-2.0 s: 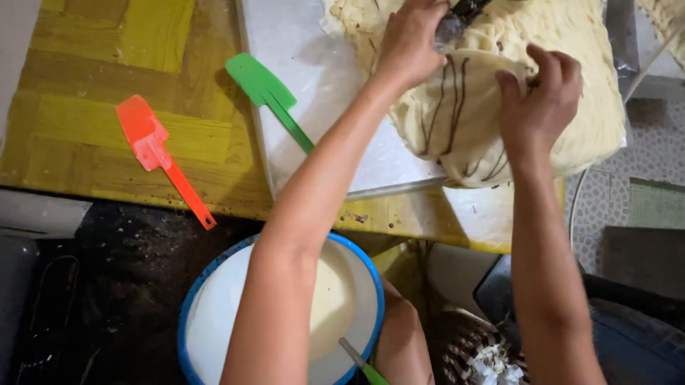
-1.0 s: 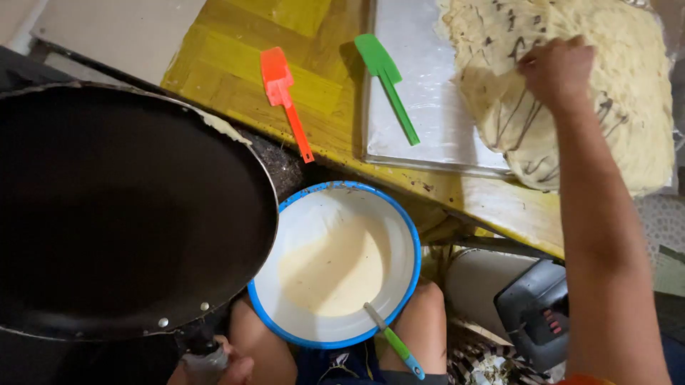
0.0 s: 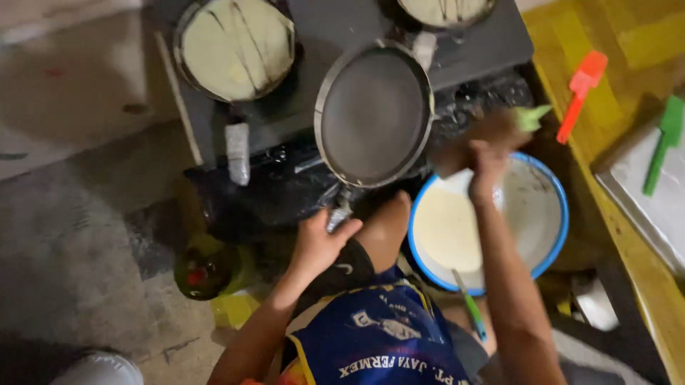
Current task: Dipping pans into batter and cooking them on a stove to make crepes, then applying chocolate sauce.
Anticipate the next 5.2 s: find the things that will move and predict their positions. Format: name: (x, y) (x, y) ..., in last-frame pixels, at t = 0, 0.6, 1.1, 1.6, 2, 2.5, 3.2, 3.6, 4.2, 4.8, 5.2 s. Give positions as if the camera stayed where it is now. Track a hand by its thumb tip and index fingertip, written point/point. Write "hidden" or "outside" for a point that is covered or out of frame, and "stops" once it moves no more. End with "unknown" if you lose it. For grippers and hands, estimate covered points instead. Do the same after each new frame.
black crepe pan with wrapped handle: (375, 115) (493, 252) (437, 166) (345, 106) (475, 204) (487, 209) (456, 196) (472, 195) (467, 185) (499, 224) (499, 232)
chocolate sauce squeeze bottle with green cap: (484, 141) (525, 317) (564, 250) (457, 175) (389, 127) stops
metal ladle with green handle: (468, 299) (468, 299) (468, 299) (468, 299) (468, 299) (468, 299) (518, 261) (524, 259) (549, 240) (524, 253) (544, 255)
left hand: (361, 224)/(340, 224) (431, 304)/(405, 302) (389, 261)/(380, 245) (338, 240)/(330, 240) (406, 289)/(398, 286) (424, 277)/(400, 277) (392, 242)/(367, 238) (417, 229)/(400, 231) (413, 227)/(403, 246) (451, 251)/(431, 263) (436, 276)/(414, 279)
right hand: (475, 142)/(481, 145) (512, 323)/(532, 290) (532, 236)/(566, 225) (435, 132)/(440, 115) (667, 349)/(670, 352) (517, 338)/(523, 335) (552, 299)/(551, 296) (552, 320)/(564, 303) (554, 302)/(579, 281) (535, 316)/(551, 299) (547, 317)/(563, 307)

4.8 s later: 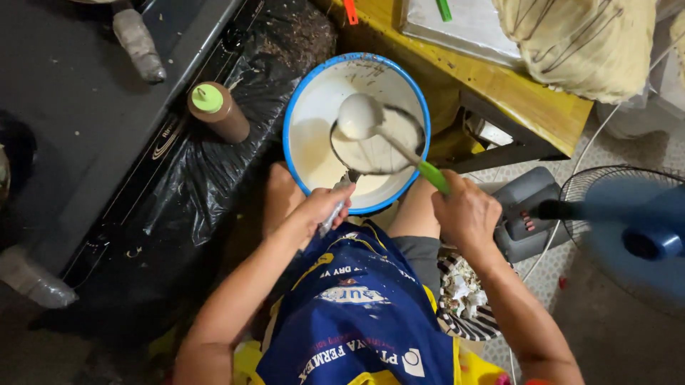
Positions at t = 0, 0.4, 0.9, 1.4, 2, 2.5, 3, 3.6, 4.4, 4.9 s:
black crepe pan with wrapped handle: (377, 139) (382, 145) (380, 142) (359, 147) (311, 138) (271, 119) outside hidden hidden outside
black crepe pan with wrapped handle: (3, 176) (3, 176) (3, 176) (3, 176) (3, 176) outside outside (554, 22) (561, 25) outside
metal ladle with green handle: (405, 151) (422, 144) (420, 144) (392, 196) (394, 216) stops
crepe with chocolate stripes: outside outside outside outside outside outside outside (553, 19) (561, 47) (561, 47)
left hand: (352, 186)/(346, 206) (351, 214)/(336, 228) (347, 215)/(339, 228) (302, 206)/(285, 201) (319, 202)/(314, 214) (296, 199)/(293, 200) (60, 210)/(89, 221) unknown
right hand: (440, 196)/(446, 176) (452, 192)/(460, 176) (452, 198)/(462, 182) (414, 221)/(416, 209) (390, 223)/(393, 205) outside (211, 136)/(209, 133) (504, 122)/(530, 95) (621, 62)/(617, 38) (554, 39)/(554, 20)

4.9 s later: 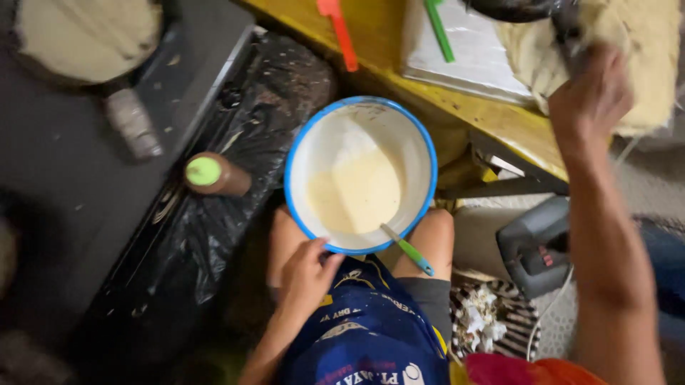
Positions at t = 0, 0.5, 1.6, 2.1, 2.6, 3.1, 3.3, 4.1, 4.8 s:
black crepe pan with wrapped handle: (519, 6) (176, 137) (403, 202) (118, 178) (245, 152) (453, 184) (489, 268) (498, 285) (496, 293)
chocolate sauce squeeze bottle with green cap: (217, 175) hidden (466, 231) (321, 146) (281, 159) (249, 171) stops
green spatula: (438, 27) (438, 27) (438, 27) (438, 27) (472, 27) (504, 232) (520, 317) (531, 303) (539, 332)
left hand: (338, 257)/(325, 240) (293, 260)/(275, 242) (374, 291)/(361, 307) (249, 300)/(249, 295) (289, 284)/(287, 272) (424, 263)/(409, 274) (449, 311)/(428, 314) (458, 332)/(440, 330) (462, 340)/(443, 338)
right hand: (590, 75)/(591, 56) (281, 211)/(280, 238) (438, 250)/(464, 220) (310, 161)/(326, 111) (446, 55)/(457, 29) (499, 259)/(502, 250) (493, 339)/(496, 335) (502, 325)/(506, 314) (506, 345)/(506, 338)

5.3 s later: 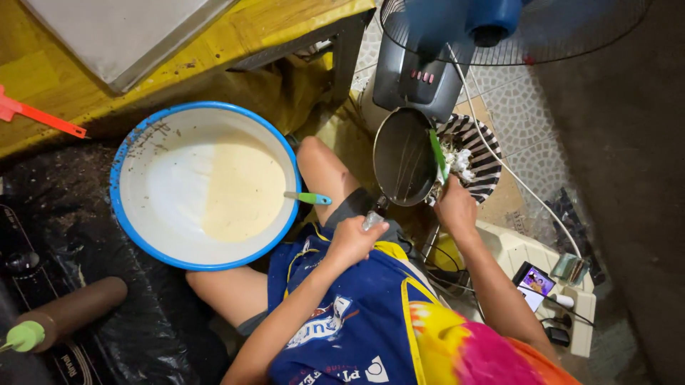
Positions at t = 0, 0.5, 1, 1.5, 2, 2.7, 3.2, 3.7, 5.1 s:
black crepe pan with wrapped handle: (406, 156) (412, 167) (433, 164) (421, 157) (414, 163) (413, 175) (274, 143) (72, 299) (122, 262)
green spatula: (439, 156) (458, 155) (501, 158) (507, 169) (498, 168) (411, 153) (385, 141) hidden hidden
left hand: (384, 230)/(372, 241) (386, 234)/(373, 244) (389, 229)/(383, 243) (383, 220)/(380, 239) (385, 225)/(380, 241) (393, 236)/(382, 245) (281, 255)/(284, 261) (203, 359)/(197, 360) (233, 325)/(225, 333)
right hand: (444, 191)/(446, 183) (453, 188)/(459, 181) (491, 188)/(493, 183) (486, 189)/(487, 184) (474, 189)/(482, 184) (435, 182)/(438, 175) (419, 156)/(420, 148) unknown

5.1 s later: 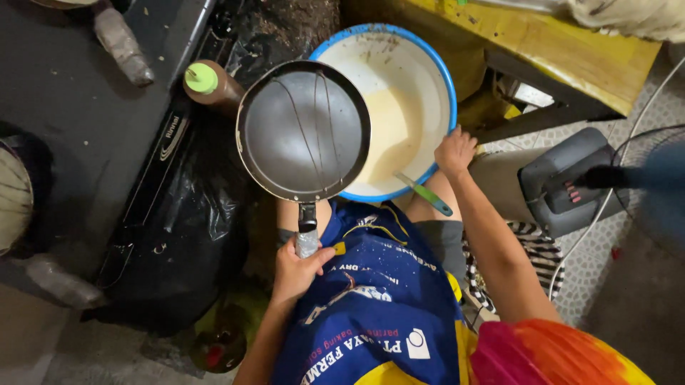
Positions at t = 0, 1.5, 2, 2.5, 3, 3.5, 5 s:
black crepe pan with wrapped handle: (303, 130) (351, 118) (361, 114) (402, 146) (406, 139) (375, 148) (356, 86)
black crepe pan with wrapped handle: (70, 3) (70, 3) (70, 3) (70, 3) (70, 3) (70, 3) outside
metal ladle with green handle: (422, 191) (425, 147) (428, 151) (444, 149) (453, 151) (440, 180) hidden
left hand: (337, 255)/(321, 254) (333, 183)/(331, 200) (359, 202)/(363, 215) (376, 194)/(368, 213) (373, 218)/(368, 232) (332, 220)/(315, 220) (321, 184)/(322, 208)
right hand: (444, 140)/(457, 136) (487, 194)/(479, 162) (489, 199)/(479, 168) (480, 197)/(484, 170) (491, 200)/(496, 174) (468, 206)/(474, 195) (84, 29)/(83, 49)

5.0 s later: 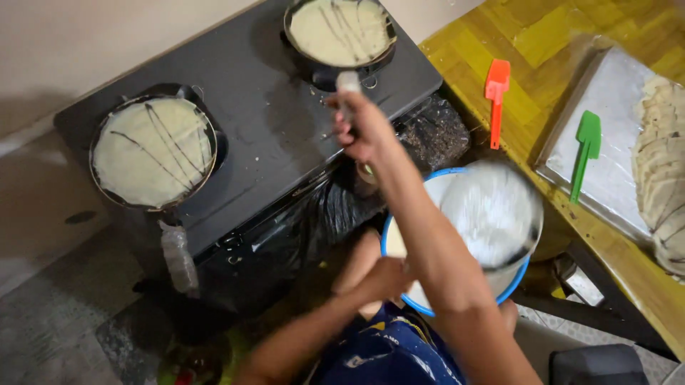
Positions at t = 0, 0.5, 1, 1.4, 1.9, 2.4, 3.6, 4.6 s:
black crepe pan with wrapped handle: (490, 214) (337, 44) hidden hidden hidden hidden hidden hidden
black crepe pan with wrapped handle: (339, 30) (541, 78) outside outside outside (254, 191) (485, 263) (438, 244)
chocolate sauce squeeze bottle with green cap: (366, 178) (366, 178) (366, 178) (366, 178) (366, 178) (366, 178) (560, 355) (376, 187)
metal ladle with green handle: hidden (477, 330) (477, 330) (477, 330) (477, 330) (477, 330) (477, 330) (472, 314)
crepe with chocolate stripes: (339, 30) (541, 78) outside outside outside stops
left hand: (421, 268)/(409, 288) (329, 113)/(334, 131) unknown
right hand: (344, 92)/(331, 100) (563, 222)/(537, 196) (644, 349)/(631, 333) (668, 304)/outside (655, 285)/(639, 279) (388, 210)/(416, 188) (523, 338)/(548, 321) (490, 331)/(493, 334)

